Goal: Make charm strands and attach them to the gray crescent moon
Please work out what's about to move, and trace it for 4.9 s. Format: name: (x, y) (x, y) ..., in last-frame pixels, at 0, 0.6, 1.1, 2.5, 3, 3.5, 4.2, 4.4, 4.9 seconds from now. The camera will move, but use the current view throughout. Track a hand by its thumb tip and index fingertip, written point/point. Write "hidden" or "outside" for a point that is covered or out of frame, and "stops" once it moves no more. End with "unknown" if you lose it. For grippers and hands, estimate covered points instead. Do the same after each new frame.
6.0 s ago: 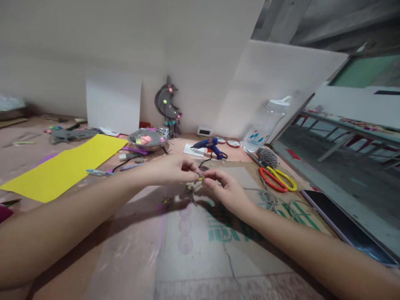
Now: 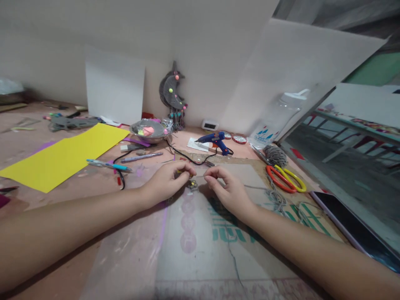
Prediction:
blue hot glue gun: (215, 139) (215, 139) (215, 139) (215, 139) (214, 139) (232, 132) (229, 169) (226, 171) (226, 170)
length of gray yarn: (202, 177) (202, 178) (202, 179) (209, 191) stops
left hand: (188, 174)/(194, 176) (197, 178)/(195, 185) (198, 180)/(193, 184) (192, 172)/(197, 166) (191, 169)/(193, 167) (189, 167)/(191, 166) (190, 167)/(192, 166) (189, 166)/(189, 161) (188, 166)/(188, 162)
right hand: (207, 177)/(206, 179) (207, 178)/(204, 181) (206, 178)/(203, 180) (239, 173)/(233, 166) (213, 147)/(217, 144) (225, 140)/(224, 141) (220, 175)/(220, 178) (218, 178)/(223, 181) (220, 176)/(225, 178)

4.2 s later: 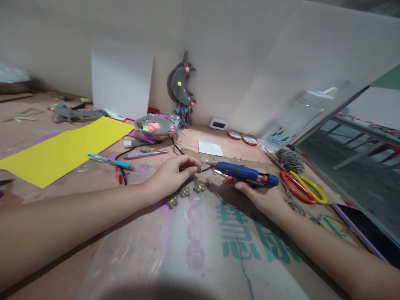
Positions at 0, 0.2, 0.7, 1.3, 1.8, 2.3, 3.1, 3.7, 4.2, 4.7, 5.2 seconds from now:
blue hot glue gun: (245, 174) (242, 176) (241, 175) (241, 176) (241, 175) (241, 176) (243, 176) (242, 176) (253, 163) (256, 144) (228, 140)
right hand: (233, 180)/(232, 183) (230, 183)/(235, 187) (232, 181)/(237, 184) (231, 181)/(237, 183) (230, 181)/(236, 183) (231, 181)/(236, 183) (232, 182)/(237, 185) (231, 182)/(236, 184) (242, 169)/(240, 177) (247, 151)/(246, 144) (226, 145)/(229, 149)

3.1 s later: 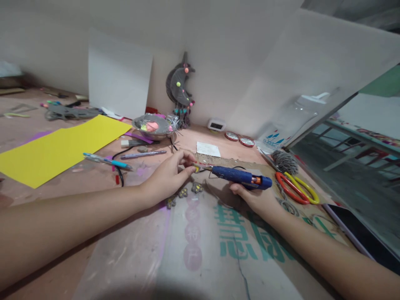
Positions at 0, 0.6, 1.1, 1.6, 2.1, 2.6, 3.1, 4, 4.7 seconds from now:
gray flower charm strand with yellow beads: (194, 188) (194, 188) (194, 188) (193, 188) (194, 188) (195, 188) (198, 187) (197, 180) (185, 186)
blue hot glue gun: (240, 177) (239, 177) (250, 164) (253, 145) (225, 141) stops
length of gray yarn: (219, 199) (219, 199) (219, 199) (219, 199) (219, 199) (219, 199) (216, 186) (211, 186) (209, 174)
left hand: (195, 168)/(194, 163) (195, 168)/(195, 163) (196, 169)/(195, 164) (198, 171)/(197, 166) (195, 169)/(192, 167) (195, 171)/(195, 169) (197, 174)/(198, 172) (197, 174)/(198, 173) (193, 165)/(191, 160)
right hand: (229, 183)/(234, 185) (228, 183)/(233, 185) (240, 170)/(237, 178) (245, 153)/(244, 146) (223, 146)/(226, 150) (222, 170)/(224, 164) (227, 172)/(226, 175) (223, 198)/(230, 220) (220, 172)/(217, 176)

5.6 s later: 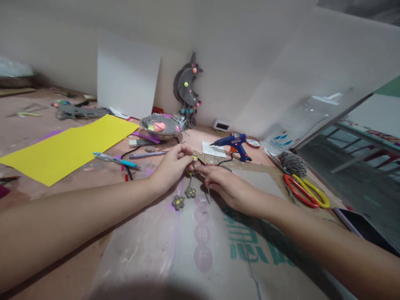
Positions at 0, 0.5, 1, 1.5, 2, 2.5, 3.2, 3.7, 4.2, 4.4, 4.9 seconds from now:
gray flower charm strand with yellow beads: (191, 185) (199, 182) (206, 182) (200, 178) (202, 179) (207, 184) (210, 181) (212, 184) stops
length of gray yarn: (208, 192) (226, 187) (221, 179) (219, 180) (220, 180) (218, 185) stops
left hand: (195, 158)/(192, 154) (199, 163)/(197, 157) (200, 176)/(207, 182) (213, 180)/(209, 185) (214, 180)/(211, 184) (215, 186)/(211, 188) (209, 178)/(211, 177) (209, 182)/(211, 182) stops
right hand: (211, 184)/(207, 192) (230, 179)/(225, 183) (229, 180)/(225, 181) (227, 183)/(223, 184) (220, 187)/(229, 180) (222, 185)/(218, 186) (226, 182)/(224, 184) (222, 184)/(223, 186) (222, 184)/(224, 186) (222, 185)/(225, 188) (229, 182)/(220, 181)

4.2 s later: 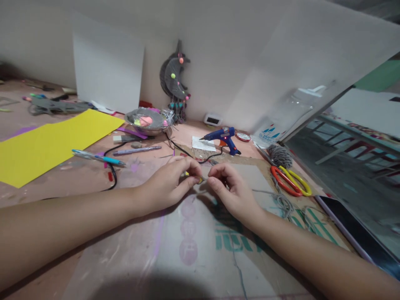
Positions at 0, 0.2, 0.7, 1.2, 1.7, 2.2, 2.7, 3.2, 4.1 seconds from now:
gray flower charm strand with yellow beads: (198, 179) (199, 180) (199, 179) (197, 176) (197, 175) (196, 174) (196, 174) (198, 176) (196, 170)
length of gray yarn: (204, 179) (205, 179) (205, 176) (202, 177) (202, 176) (200, 174) (203, 175) (203, 175) (201, 168)
left hand: (195, 178)/(198, 178) (195, 178)/(198, 178) (196, 176)/(198, 176) (195, 174)/(197, 170) (195, 172)/(196, 169) (195, 172)/(195, 168) (195, 171)/(196, 167) (195, 174)/(197, 171) (194, 167)/(195, 164)
right hand: (208, 177)/(210, 179) (207, 178)/(211, 181) (213, 175)/(205, 174) (213, 176)/(207, 177) (213, 177)/(205, 173) (211, 177)/(200, 174) (214, 175)/(219, 178) (214, 175)/(208, 177) (212, 177)/(200, 166)

